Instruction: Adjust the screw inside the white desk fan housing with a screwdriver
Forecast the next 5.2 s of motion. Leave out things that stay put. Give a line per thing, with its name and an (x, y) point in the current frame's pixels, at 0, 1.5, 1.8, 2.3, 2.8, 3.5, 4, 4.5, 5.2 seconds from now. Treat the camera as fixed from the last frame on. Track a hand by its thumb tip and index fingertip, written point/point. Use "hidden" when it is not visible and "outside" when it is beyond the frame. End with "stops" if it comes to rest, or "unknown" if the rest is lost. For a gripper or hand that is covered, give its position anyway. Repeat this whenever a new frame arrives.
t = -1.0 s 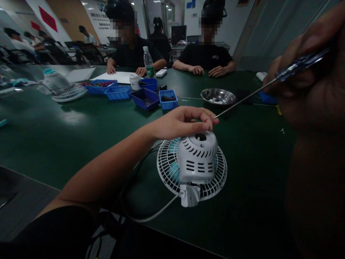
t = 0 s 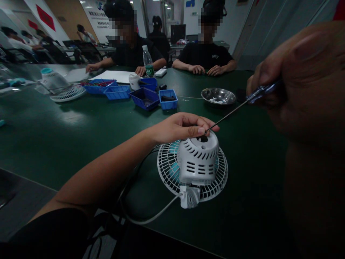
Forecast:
screwdriver with clear purple handle: (251, 99) (241, 105) (235, 104) (231, 110) (222, 116) (219, 113) (226, 112) (220, 113) (225, 114)
small silver screw: (206, 132) (205, 133) (203, 136) (200, 147) (197, 147) (198, 146) (204, 147) (200, 147) (200, 147)
left hand: (213, 137)/(208, 137) (212, 135)/(206, 138) (208, 143)/(204, 143) (200, 146)/(205, 149) (200, 145)/(209, 147) (200, 141)/(212, 145) (206, 141)/(214, 143) (204, 133)/(214, 132) (204, 135)/(213, 133)
right hand: (291, 26)/(257, 81) (248, 69)/(240, 84) (236, 76)/(226, 70) (231, 85)/(213, 78) (214, 94)/(203, 93) (217, 91)/(203, 87) (228, 87)/(202, 84) (218, 94)/(204, 84) (227, 84)/(204, 83)

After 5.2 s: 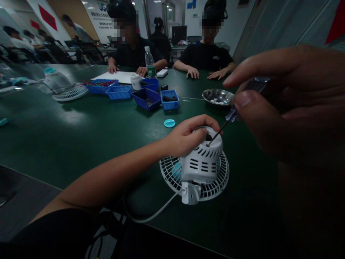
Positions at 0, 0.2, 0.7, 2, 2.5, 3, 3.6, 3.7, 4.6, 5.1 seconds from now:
screwdriver with clear purple handle: (232, 115) (234, 114) hidden (229, 112) (223, 113) (221, 118) (222, 116) (224, 115) (222, 116) (225, 116)
left hand: (208, 135)/(217, 133) (207, 135)/(215, 134) (206, 136)/(214, 135) (203, 136)/(210, 139) (207, 132)/(215, 134) (202, 132)/(217, 131) (204, 133)/(218, 132) (207, 133)/(218, 132) (212, 131)/(218, 133) (210, 133)/(215, 135)
right hand: (234, 89)/(213, 86) (243, 89)/(213, 89) unknown

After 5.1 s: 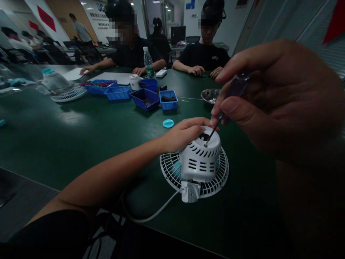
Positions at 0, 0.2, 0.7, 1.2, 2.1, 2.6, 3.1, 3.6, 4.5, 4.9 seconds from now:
screwdriver with clear purple handle: (222, 114) (225, 115) (222, 114) (226, 114) (224, 114) (231, 115) (233, 116) (232, 115) (229, 115) (226, 113)
right hand: (217, 101)/(207, 80) (217, 100)/(207, 87) (221, 100)/(211, 90) (228, 91)/(205, 85) (229, 95)/(203, 74) (231, 91)/(205, 83) (235, 91)/(209, 78) (235, 90)/(208, 73) (222, 92)/(207, 85) (237, 92)/(201, 83)

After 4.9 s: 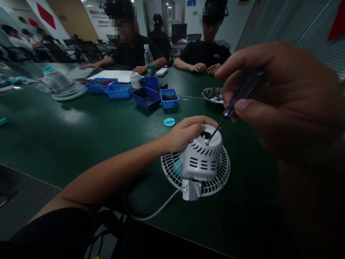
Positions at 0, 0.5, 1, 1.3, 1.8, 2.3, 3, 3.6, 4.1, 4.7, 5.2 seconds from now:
right hand: (240, 90)/(204, 81) (235, 92)/(205, 74) (231, 95)/(219, 100) (230, 94)/(211, 88) (235, 97)/(215, 91) (231, 95)/(221, 97) (248, 86)/(225, 101) (225, 94)/(212, 97) (253, 85)/(216, 104) (226, 94)/(210, 90) (214, 99)/(204, 84)

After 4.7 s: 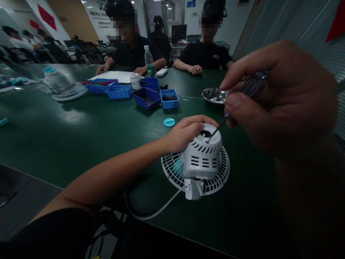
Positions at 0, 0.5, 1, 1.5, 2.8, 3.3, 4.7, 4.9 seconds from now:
screwdriver with clear purple handle: (229, 113) (227, 111) (227, 111) (225, 109) (228, 111) (221, 110) (221, 108) (224, 111)
right hand: (226, 94)/(211, 90) (215, 99)/(205, 85) (225, 94)/(209, 90) (219, 98)/(203, 76) (230, 89)/(218, 91) (218, 96)/(206, 76) (221, 99)/(211, 72) (216, 99)/(212, 79)

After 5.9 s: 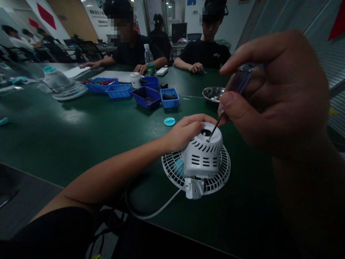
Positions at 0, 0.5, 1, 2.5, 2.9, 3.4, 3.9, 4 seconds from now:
right hand: (221, 93)/(209, 73) (229, 89)/(203, 68) (220, 93)/(210, 76) (220, 94)/(212, 83) (220, 95)/(205, 68) (226, 94)/(205, 68) (221, 96)/(211, 81) (225, 93)/(210, 78)

